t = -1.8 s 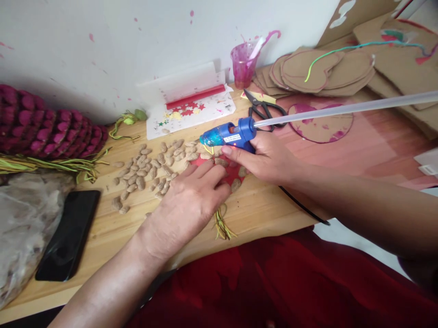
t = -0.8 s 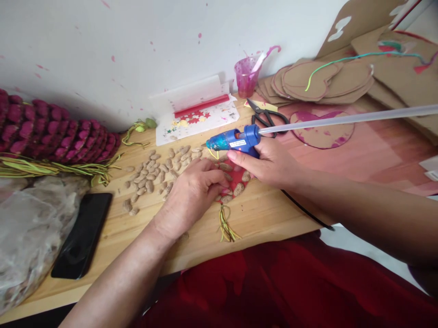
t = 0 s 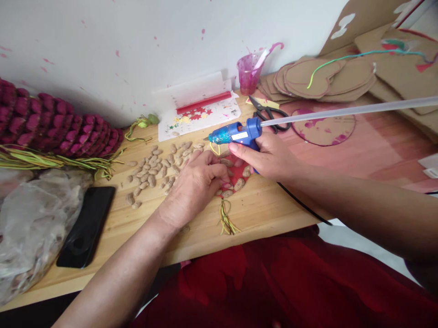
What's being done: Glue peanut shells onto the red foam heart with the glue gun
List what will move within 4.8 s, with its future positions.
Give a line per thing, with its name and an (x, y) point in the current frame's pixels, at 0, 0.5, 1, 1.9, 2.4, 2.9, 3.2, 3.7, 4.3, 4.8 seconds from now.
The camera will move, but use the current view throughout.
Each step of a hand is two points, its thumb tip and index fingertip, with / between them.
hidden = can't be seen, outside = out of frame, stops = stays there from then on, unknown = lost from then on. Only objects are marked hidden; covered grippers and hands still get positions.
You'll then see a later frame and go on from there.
blue hot glue gun: (240, 134) (243, 131) (242, 133) (241, 133) (240, 134) (241, 134) (252, 123) (267, 128) (266, 126) (265, 125)
peanut shell: hidden hidden hidden hidden hidden hidden (210, 165) (191, 144) stops
left hand: (222, 177)/(225, 185) (207, 166)/(209, 170) (200, 171)/(207, 173) (209, 176)/(212, 175) (210, 177)/(209, 180) (209, 176)/(209, 177) (212, 167)/(209, 164) (187, 143)/(188, 157) stops
right hand: (228, 146)/(245, 160) (229, 143)/(236, 152) (228, 145)/(235, 156) (227, 147)/(234, 156) (227, 147)/(235, 157) (228, 147)/(235, 158) (235, 136)/(241, 150) (250, 144)/(252, 167) (247, 145)/(256, 167) (245, 145)/(256, 166)

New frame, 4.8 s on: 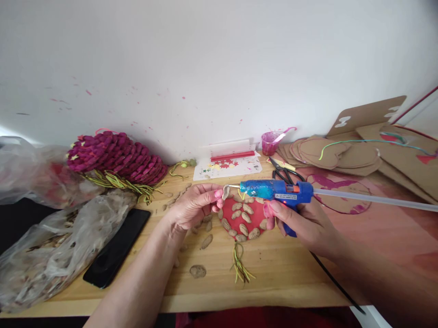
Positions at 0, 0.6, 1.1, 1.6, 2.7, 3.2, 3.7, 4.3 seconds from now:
blue hot glue gun: (283, 192) (282, 192) (283, 195) (279, 200) (279, 200) (275, 199) (266, 188) (262, 191)
peanut shell: (226, 192) (225, 192) (223, 189) (224, 189) (222, 188) (222, 188) (238, 221) (237, 221)
left hand: (225, 193)/(221, 200) (224, 192)/(220, 200) (221, 189)/(217, 196) (223, 189)/(220, 195) (221, 189)/(219, 194) (222, 188)/(218, 194) (235, 222)/(235, 222) (235, 223)/(235, 224)
right hand: (267, 203)/(275, 222) (268, 202)/(273, 220) (268, 205)/(271, 222) (267, 211)/(272, 225) (266, 209)/(274, 228) (264, 208)/(271, 224) (256, 196)/(265, 210) (253, 200)/(262, 213)

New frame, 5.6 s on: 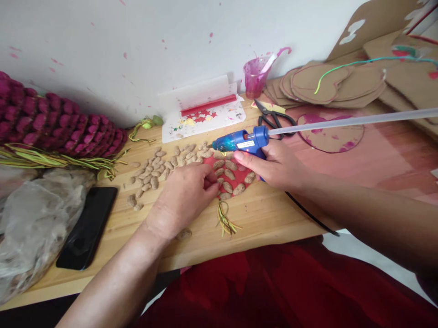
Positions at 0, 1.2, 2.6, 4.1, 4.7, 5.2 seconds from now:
blue hot glue gun: (245, 141) (244, 141) (256, 126) (252, 125) stops
left hand: (214, 184)/(211, 190) (227, 184)/(232, 186) (229, 183)/(231, 189) (229, 183)/(233, 188) (225, 185)/(232, 193) (229, 187)/(231, 192)
right hand: (235, 154)/(245, 166) (235, 155)/(248, 167) (238, 134)/(245, 151) (238, 133)/(245, 141) stops

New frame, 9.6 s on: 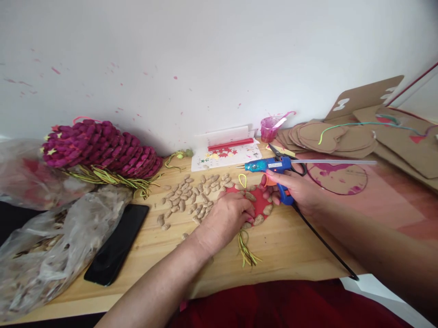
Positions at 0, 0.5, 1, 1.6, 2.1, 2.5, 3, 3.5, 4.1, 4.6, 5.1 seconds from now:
left hand: (251, 213)/(254, 221) (249, 212)/(252, 221) (251, 214)/(252, 221) (236, 192)/(243, 190) (240, 208)/(246, 209) (243, 208)/(248, 214) (246, 209)/(251, 213) (254, 213)/(254, 214) (254, 213)/(254, 213) (236, 184)/(231, 198) (236, 199)/(252, 198)

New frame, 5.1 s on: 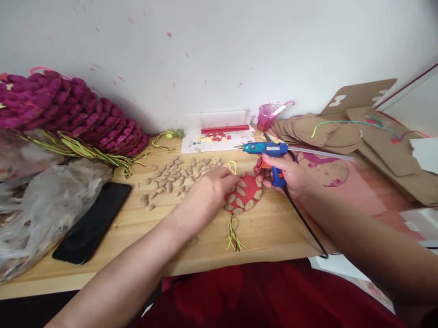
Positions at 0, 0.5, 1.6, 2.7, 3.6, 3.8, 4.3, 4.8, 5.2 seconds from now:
blue hot glue gun: (271, 150) (270, 149) (270, 151) (283, 143) (279, 147) stops
left hand: (227, 183)/(243, 183) (258, 225)/(245, 184) (265, 241)/(245, 181) (267, 184)/(248, 160) stops
right hand: (258, 157)/(260, 164) (257, 156)/(260, 166) (259, 157)/(257, 164) (278, 141)/(275, 155) (272, 146)/(275, 157) stops

